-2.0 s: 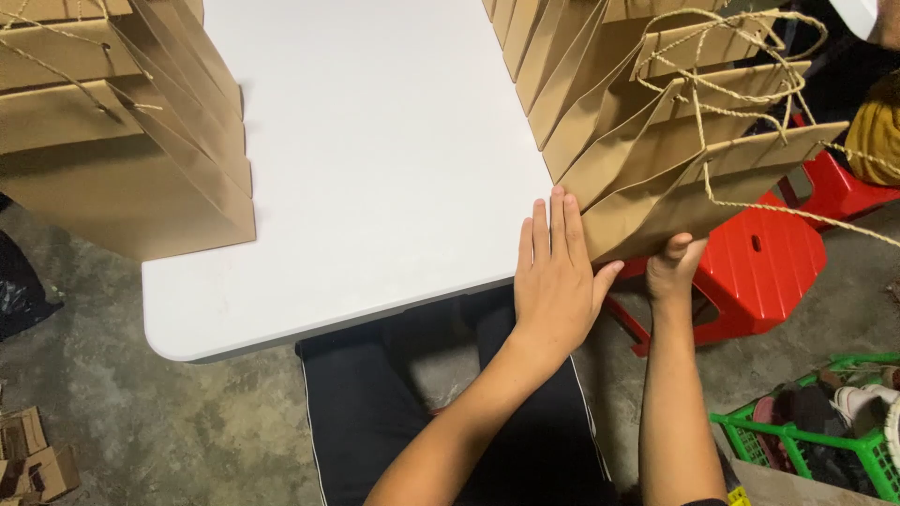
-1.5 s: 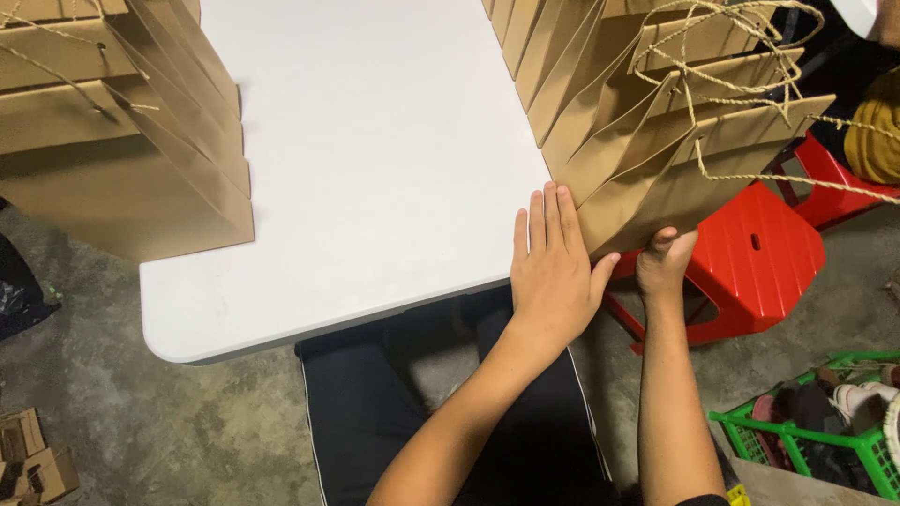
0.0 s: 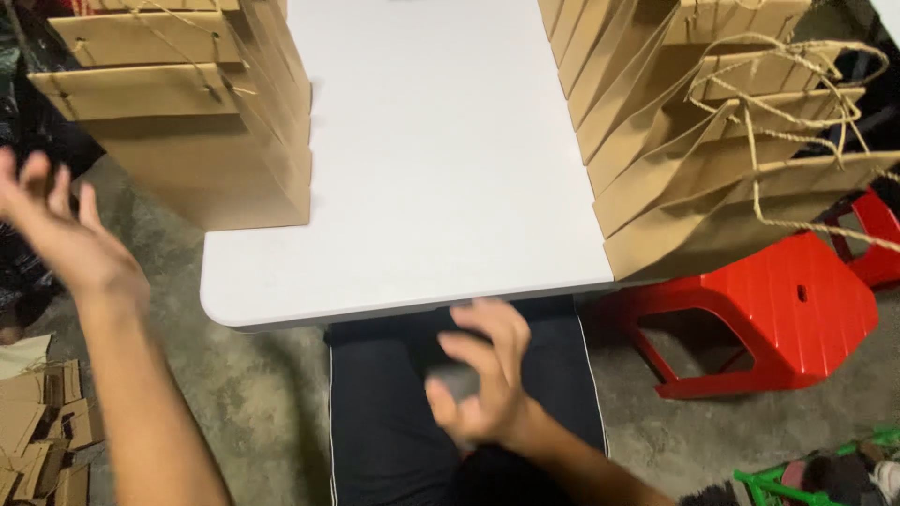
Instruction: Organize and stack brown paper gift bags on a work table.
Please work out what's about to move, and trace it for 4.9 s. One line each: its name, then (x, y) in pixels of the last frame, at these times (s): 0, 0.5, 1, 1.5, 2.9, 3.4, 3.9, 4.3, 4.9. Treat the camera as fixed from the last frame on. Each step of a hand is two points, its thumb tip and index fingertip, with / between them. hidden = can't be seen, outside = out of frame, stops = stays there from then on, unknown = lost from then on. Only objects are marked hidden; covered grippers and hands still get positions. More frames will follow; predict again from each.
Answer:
row of brown paper gift bags: (197, 98) (191, 69) (226, 68) (394, 57) (505, 52) (530, 50) (542, 62) (548, 39) (552, 27)
left hand: (5, 189)/(9, 156) (94, 73)/(175, 59) (179, 51)/(247, 41) (291, 9)/(344, 5) (414, 12)/outside (446, 11)/outside (448, 21)/outside (461, 30)/(477, 8) (480, 30)/(479, 6)
right hand: (435, 381)/(448, 346) (350, 63)/(357, 42) (312, 42)/(313, 21) (481, 14)/(431, 2) (487, 167)/(561, 108) (524, 160)/(586, 119) (487, 181)/(596, 134) (472, 181)/(577, 109) (482, 157)/(593, 97)

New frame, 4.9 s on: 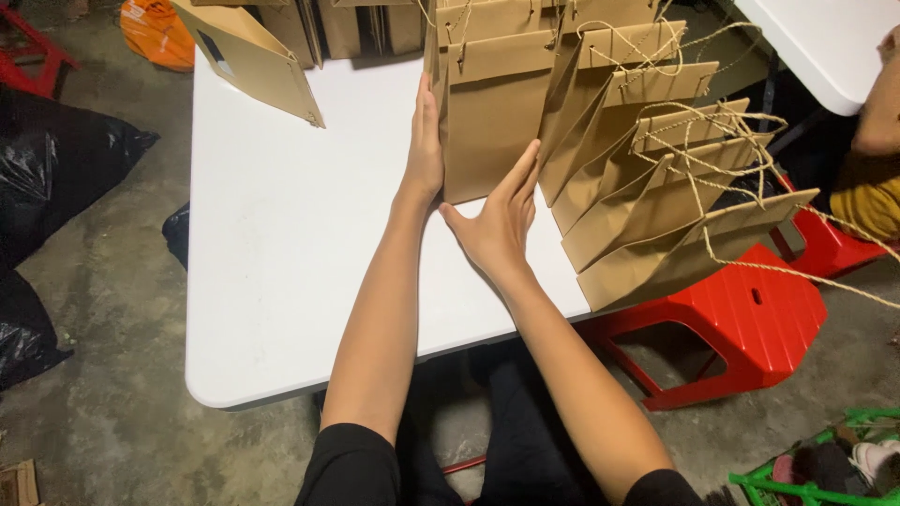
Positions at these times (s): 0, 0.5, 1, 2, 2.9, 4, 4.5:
row of brown paper gift bags: (492, 84) (485, 70) (483, 45) (484, 54) (485, 62) (489, 55) (494, 49)
left hand: (426, 94)/(423, 70) (422, 91)/(417, 70) (424, 78)/(421, 62) (416, 33)/(425, 37) (416, 38)/(426, 49) (425, 42)/(423, 24) (425, 36)/(428, 31)
right hand: (442, 206)/(538, 143) (448, 184)/(537, 128) (448, 174)/(534, 114) (434, 180)/(535, 133) (435, 180)/(534, 130) (441, 176)/(536, 124) (449, 167)/(528, 119)

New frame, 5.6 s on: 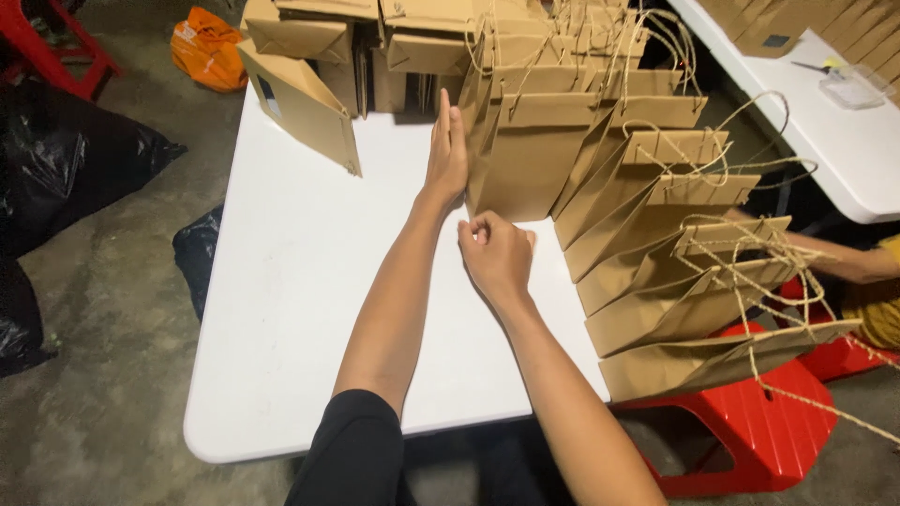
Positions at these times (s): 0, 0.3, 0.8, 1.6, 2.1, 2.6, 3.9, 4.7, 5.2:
brown paper gift bag with window: (304, 105) (304, 105) (304, 105) (304, 105) (306, 110) (277, 109) (258, 137) (185, 131) (235, 124)
left hand: (452, 110)/(443, 88) (476, 142)/(458, 114) (355, 155)/(320, 125) (358, 154)/(312, 131) (357, 145)/(302, 130) (309, 156)/(297, 143) (238, 192)/(218, 172) (180, 197)/(164, 195) (175, 186)/(156, 173)
right hand: (466, 223)/(471, 244) (444, 245)/(455, 262) (461, 228)/(466, 245) (462, 213)/(486, 235) (466, 216)/(491, 226) (460, 214)/(485, 229) (455, 207)/(460, 226) (453, 206)/(454, 223) (453, 204)/(453, 223)

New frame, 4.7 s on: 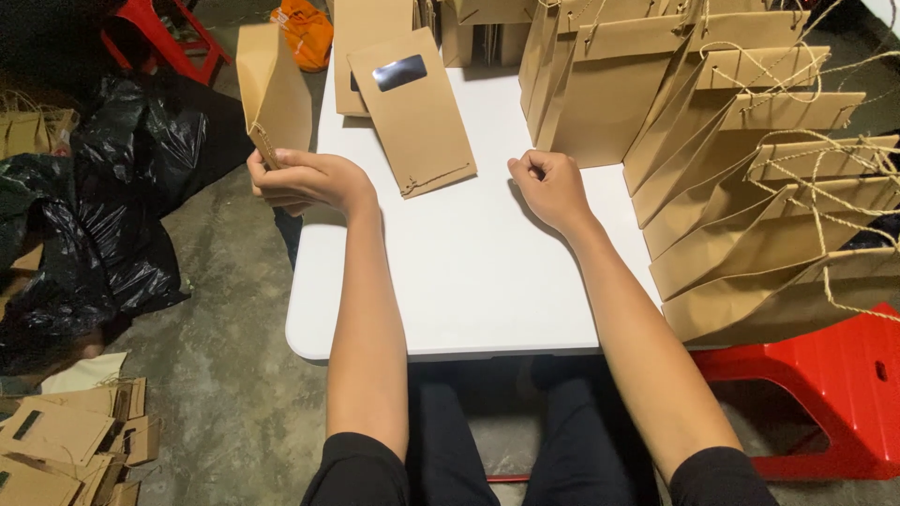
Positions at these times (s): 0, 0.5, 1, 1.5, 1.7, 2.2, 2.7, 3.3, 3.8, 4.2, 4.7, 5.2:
brown paper gift bag with window: (274, 93) (313, 80) (331, 97) (320, 96) (315, 99) (301, 106) (327, 140) (405, 200) (441, 196) (455, 208) (454, 215) (457, 217)
brown paper gift bag with window: (413, 112) (413, 112) (447, 162) (438, 165) (440, 163) (456, 140) (457, 127) (447, 98) stops
left hand: (273, 157)/(260, 156) (268, 144)/(254, 133) (244, 147)/(225, 123) (223, 150)/(197, 147) (225, 156)/(192, 160) (238, 179)/(219, 203) (250, 156)/(273, 127) (353, 120)/(372, 98) (426, 146)/(455, 120) (447, 130)/(489, 111) (419, 117)/(492, 113) (415, 115)/(491, 120)
right hand: (515, 164)/(515, 182) (514, 163)/(514, 181) (480, 198)/(496, 157) (461, 232)/(471, 177) (463, 223)/(476, 176) (480, 184)/(493, 158) (483, 184)/(486, 182) (464, 168)/(471, 185) (488, 149)/(493, 129) (498, 154)/(483, 156) (497, 165)/(481, 161) (480, 165)/(476, 161)

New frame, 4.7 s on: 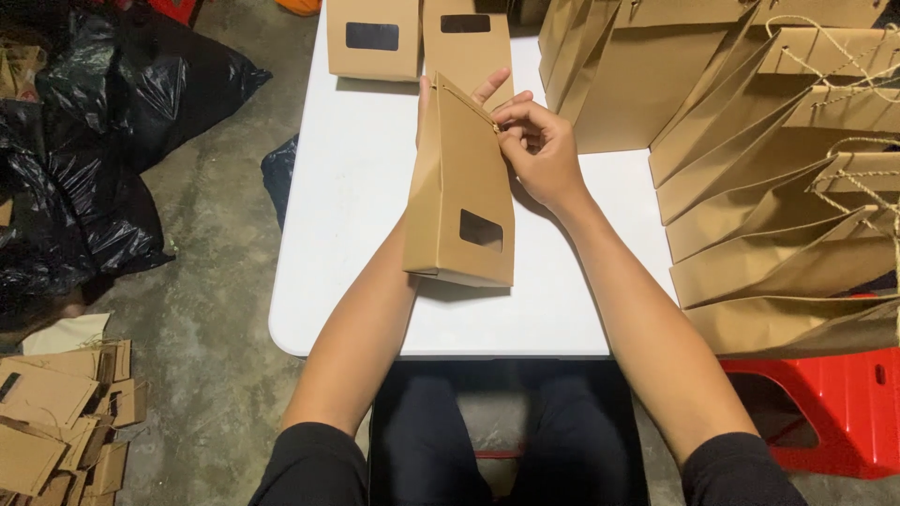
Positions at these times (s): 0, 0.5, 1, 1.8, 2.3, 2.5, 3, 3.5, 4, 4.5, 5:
brown paper gift bag with window: (461, 187) (464, 189) (485, 194) (484, 184) (481, 197) (467, 201) (432, 162) (412, 96) (458, 94) (483, 91) (509, 98)
left hand: (427, 72)/(509, 71) (423, 70)/(507, 80) (448, 78)/(514, 79) (449, 81)/(516, 68) (479, 111)/(507, 107) (468, 98)/(477, 46) (387, 49)/(400, 10) (314, 35)/(306, 22) (411, 44)/(402, 32) (463, 68)/(452, 36) (486, 91)/(481, 58)
right hand: (511, 133)/(494, 127) (492, 132)/(487, 127) (496, 128)/(497, 140) (538, 99)/(529, 118) (547, 91)/(543, 110) (528, 105)/(532, 121) (510, 117)/(512, 133) (534, 109)/(515, 105) (507, 113)/(517, 80) (507, 113)/(536, 74) (515, 140)/(498, 123)

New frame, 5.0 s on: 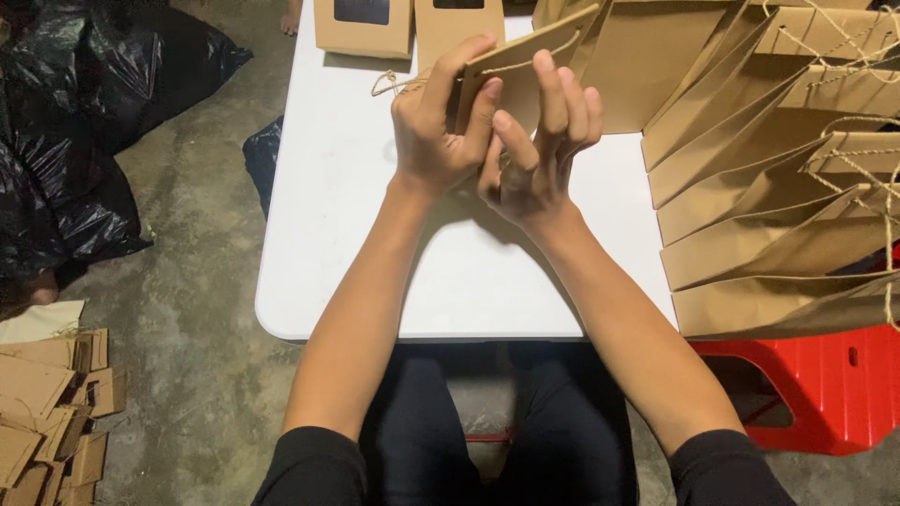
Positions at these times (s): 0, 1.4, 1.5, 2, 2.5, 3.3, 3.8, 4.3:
brown paper gift bag with window: (513, 87) (508, 72) (503, 67) (499, 65) (500, 68) (491, 64) (501, 70) (502, 70)
left hand: (490, 79)/(486, 43) (463, 59)/(433, 11) (461, 54)/(428, 9) (456, 48)/outside (462, 49)/outside (451, 42)/(416, 15) (462, 47)/(430, 20) (466, 50)/(423, 10)
right hand: (516, 131)/(501, 113) (503, 127)/(495, 102) (504, 129)/(497, 118) (494, 133)/(473, 94) (502, 138)/(492, 144) (480, 137)/(472, 133) (477, 129)/(487, 151) (490, 132)/(500, 155)

